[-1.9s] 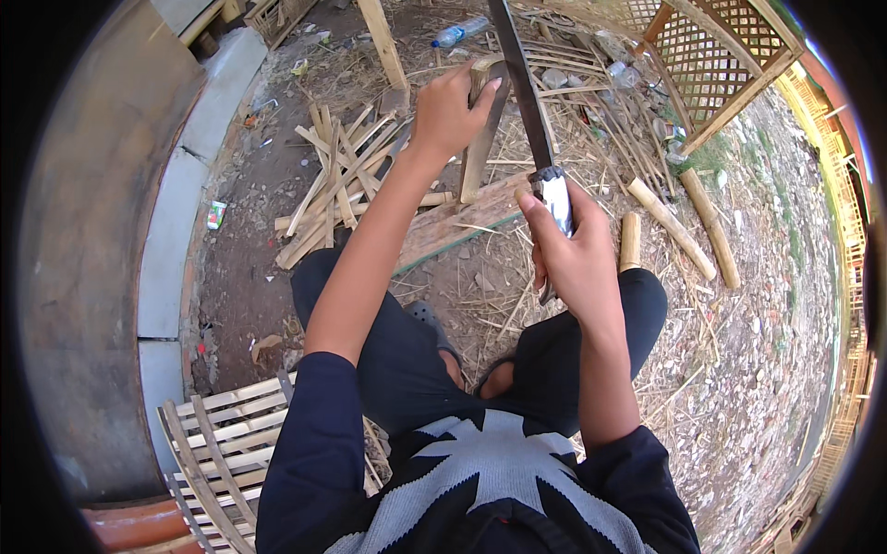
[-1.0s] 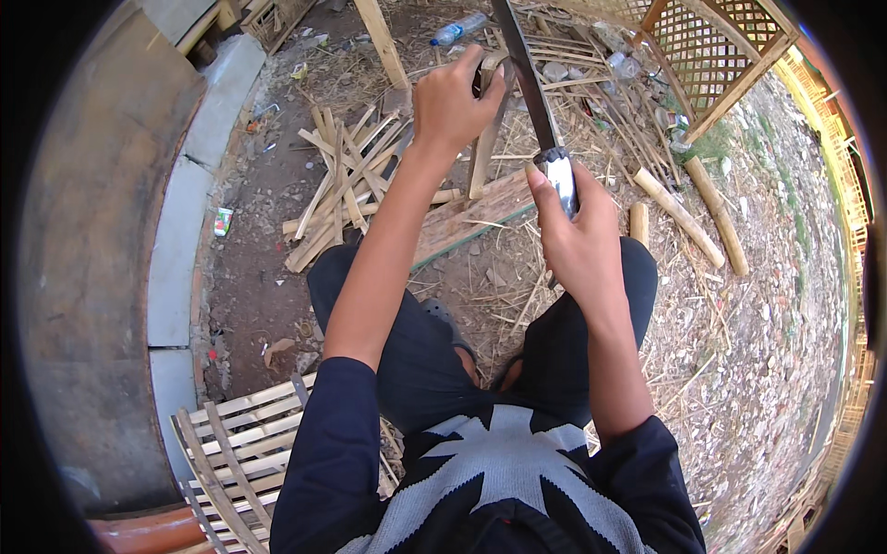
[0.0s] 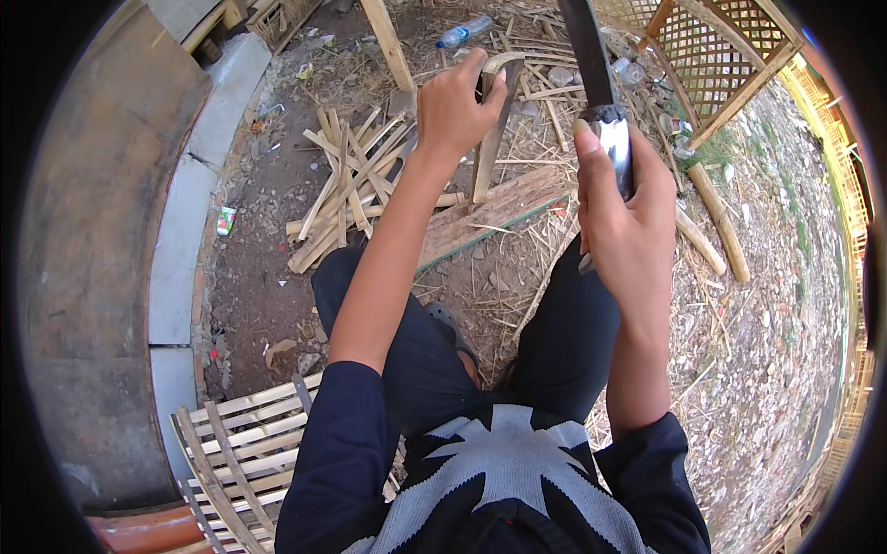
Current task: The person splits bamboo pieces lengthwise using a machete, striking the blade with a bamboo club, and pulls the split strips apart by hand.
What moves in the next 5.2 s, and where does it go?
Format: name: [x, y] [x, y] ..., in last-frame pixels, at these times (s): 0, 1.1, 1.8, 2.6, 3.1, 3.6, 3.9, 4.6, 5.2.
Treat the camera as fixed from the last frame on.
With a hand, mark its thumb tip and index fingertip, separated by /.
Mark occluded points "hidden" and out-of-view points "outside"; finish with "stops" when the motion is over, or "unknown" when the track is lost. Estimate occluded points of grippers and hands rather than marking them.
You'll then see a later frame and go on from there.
machete with shiny handle: [597, 83] [526, 105] [540, 86] [559, 94] [509, 91] [489, 95] [498, 84] [498, 90] [528, 87]
wide split bamboo piece: [489, 133] [485, 130] [481, 125] [482, 128] [476, 125] [462, 129] [458, 127] [470, 131] [527, 85]
left hand: [507, 79]/[482, 56] [494, 76]/[469, 57] [488, 69]/[470, 59] [492, 75]/[474, 60] [482, 70]/[457, 53] [469, 73]/[442, 56] [462, 74]/[442, 64] [478, 75]/[450, 55] [505, 120]/[524, 142]
right hand: [581, 140]/[580, 156] [521, 160]/[530, 169] [525, 139]/[536, 152] [535, 148]/[549, 155] [504, 145]/[516, 161] [483, 149]/[497, 162] [482, 139]/[498, 150] [492, 149]/[515, 162] [530, 133]/[525, 154]

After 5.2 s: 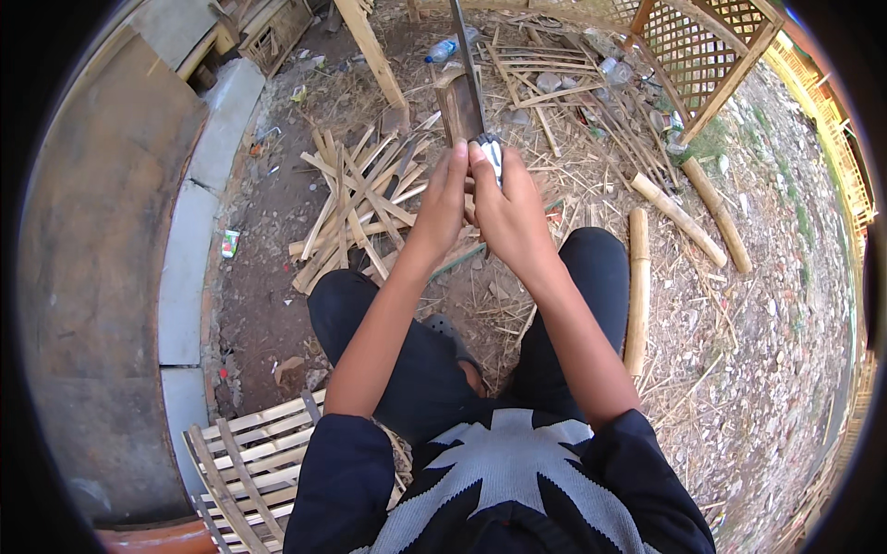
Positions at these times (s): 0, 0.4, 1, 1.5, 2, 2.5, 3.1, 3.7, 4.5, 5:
machete with shiny handle: [477, 108] [482, 96] [456, 96] [462, 90] [453, 99] [451, 104] [460, 109] [439, 99] [436, 98] [444, 119]
round bamboo club: [639, 291] [639, 291] [637, 271] [639, 261] [652, 182] [694, 35] [597, 18] [587, 2] outside outside
left hand: [457, 142]/[482, 159] [471, 149]/[504, 160] [440, 135]/[466, 171] [446, 128]/[469, 166] [439, 137]/[460, 176] [439, 149]/[464, 184] [450, 163]/[480, 197] [435, 154]/[465, 186] [428, 152]/[454, 188] [433, 171]/[462, 207]
right hand: [477, 153]/[480, 171] [487, 134]/[483, 157] [632, 264]/[652, 270] [616, 320]/[634, 321] [630, 251]/[643, 250] [691, 105]/[725, 90] [655, 111]/[674, 56] [658, 106]/[681, 71] [670, 53]/[693, 31] [675, 53]/[701, 40]

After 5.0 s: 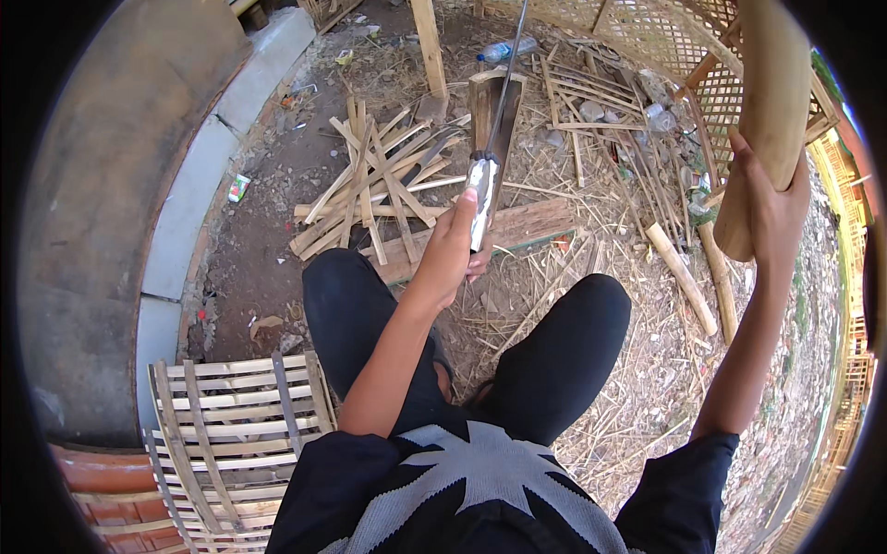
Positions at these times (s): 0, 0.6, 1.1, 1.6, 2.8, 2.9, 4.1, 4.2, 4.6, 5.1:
machete with shiny handle: [492, 138] [504, 163] [483, 171] [478, 184] [486, 204] [486, 202] [491, 213] [487, 210] [490, 217] [508, 218]
round bamboo club: [773, 97] [795, 118] [750, 85] [663, 69] [673, 112] [671, 119] [645, 120] [540, 207] [648, 122] [599, 156]
left hand: [468, 188]/[486, 229] [485, 208]/[502, 246] [466, 220]/[479, 251] [463, 226]/[478, 256] [479, 230]/[486, 252] [480, 229]/[487, 251] [476, 249]/[485, 268] [474, 250]/[483, 269] [484, 244]/[489, 267] [495, 253]/[496, 277]
right hand: [733, 142]/[759, 132] [744, 134]/[766, 125] [729, 156]/[753, 132] [672, 153]/[698, 128] [633, 163]/[652, 153] [622, 172]/[642, 160] [591, 217]/[605, 198] [571, 261]/[583, 244] [617, 192]/[631, 174] [614, 221]/[625, 210]

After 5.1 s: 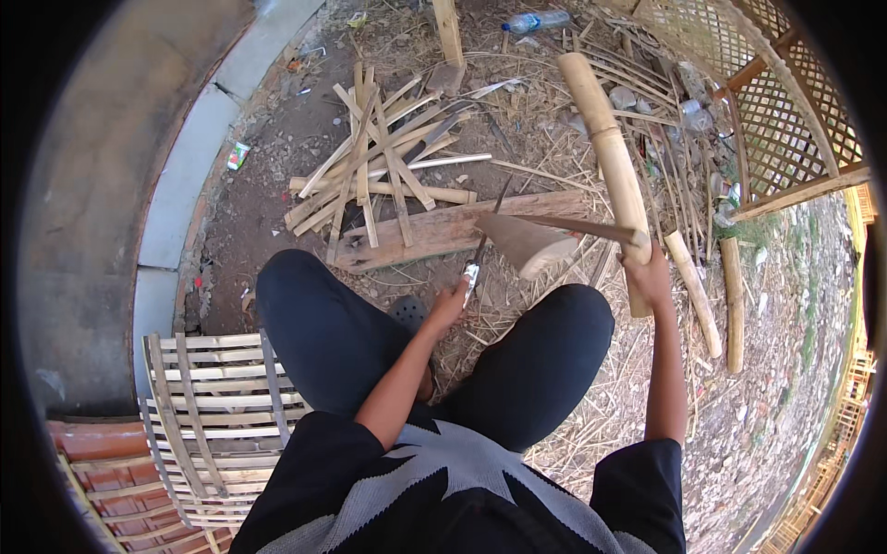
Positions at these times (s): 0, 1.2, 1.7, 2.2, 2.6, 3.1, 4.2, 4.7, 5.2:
machete with shiny handle: [486, 233] [488, 233] [482, 248] [481, 243] [485, 260] stops
wide split bamboo piece: [524, 242] [472, 310] [468, 171] [467, 142] [485, 132] [471, 121] [436, 130] [482, 152] [488, 159]
round bamboo club: [617, 169] [625, 256] stops
thin bamboo strip: [575, 226] [575, 226] [575, 226] [575, 226] [575, 226] [609, 238] [619, 255] [589, 180] [551, 146]
left hand: [468, 272]/[467, 299] [456, 311]/[456, 337] [453, 317]/[457, 344] [446, 333]/[432, 324] [460, 188]/[419, 149] [449, 114]/[432, 88] [410, 115]/[399, 92] [463, 138]/[458, 111] [474, 148]/[474, 129]
right hand: [622, 257]/[640, 241] [414, 377]/[468, 327] [402, 167]/[478, 147] [405, 104]/[477, 91] [434, 95]/[507, 86] [715, 215]/[769, 218] [692, 287]/[680, 284] [613, 188]/[620, 194] [528, 192]/[541, 194]

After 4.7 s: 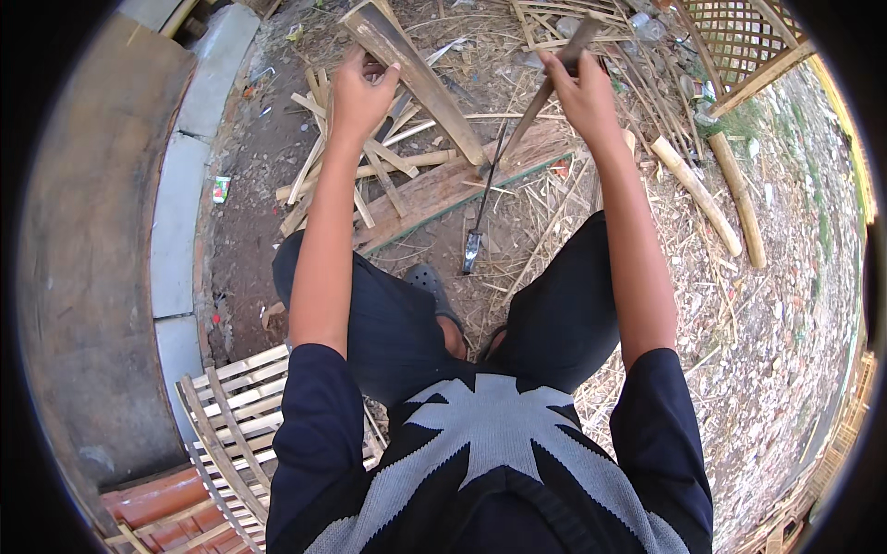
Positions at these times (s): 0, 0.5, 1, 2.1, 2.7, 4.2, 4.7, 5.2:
wide split bamboo piece: [427, 86] [431, 92] [367, 108] [330, 94] [306, 114] [162, 223] [147, 212] [177, 142]
thin bamboo strip: [545, 91] [498, 77] [523, 90] [605, 98] [612, 119] [332, 139] [288, 183] [314, 143]
left hand: [393, 65]/[383, 48] [405, 70]/[403, 57] [311, 72]/[312, 67] [258, 91]/[260, 87] [193, 143]/[193, 143] [110, 246]/[110, 233] [115, 223]/[120, 212] [144, 149]/[156, 138]
right hand: [539, 58]/[555, 68] [475, 100]/[490, 101] [511, 75]/[520, 86] [627, 67]/[618, 74] [660, 105]/[650, 107] [322, 116]/[331, 122] [289, 151]/[299, 154] [322, 136]/[329, 149]

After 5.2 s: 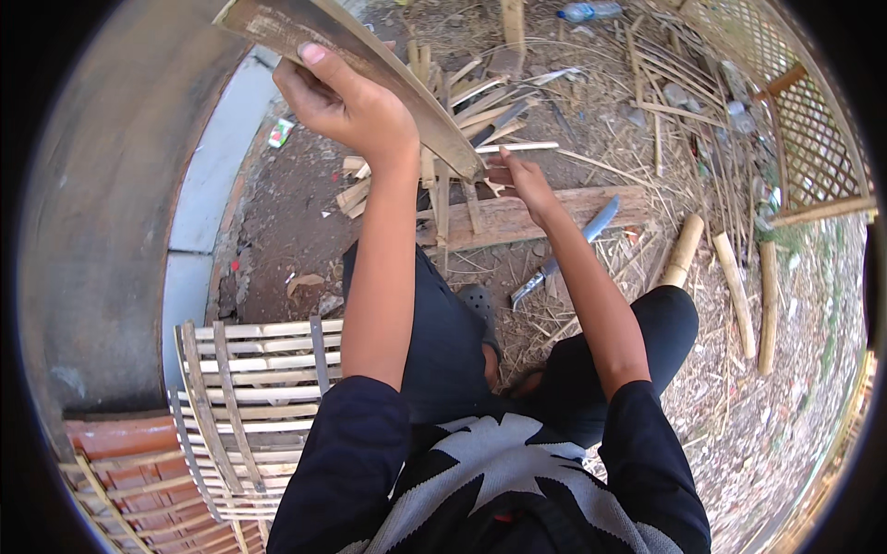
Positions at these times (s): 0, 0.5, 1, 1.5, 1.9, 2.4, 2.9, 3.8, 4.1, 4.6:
machete with shiny handle: [582, 238] [582, 238] [582, 238] [583, 259] [580, 257] [592, 264] [604, 272] [740, 239] [721, 200] [693, 165]
wide split bamboo piece: [381, 76] [637, 125] [684, 178] [727, 180] [740, 193] [750, 233] [709, 196] [679, 195] [690, 209] [721, 232]
left hand: [310, 53]/[328, 45] [638, 94]/[627, 87] [695, 150]/[695, 108] [724, 152]/[740, 90] [750, 146]/[756, 95] [785, 180]/[774, 128] [747, 138]/[713, 72] [733, 140]/[699, 74] [749, 153]/[713, 91] [774, 183]/[739, 112]
right hand: [503, 150]/[493, 162] [657, 219]/[645, 218] [546, 323]/[565, 315] [555, 319]/[571, 322] [557, 309]/[565, 318] [552, 322]/[556, 325] [606, 317]/[595, 321] [761, 383]/[739, 383] [769, 409]/[748, 417] [780, 409]/[774, 384]

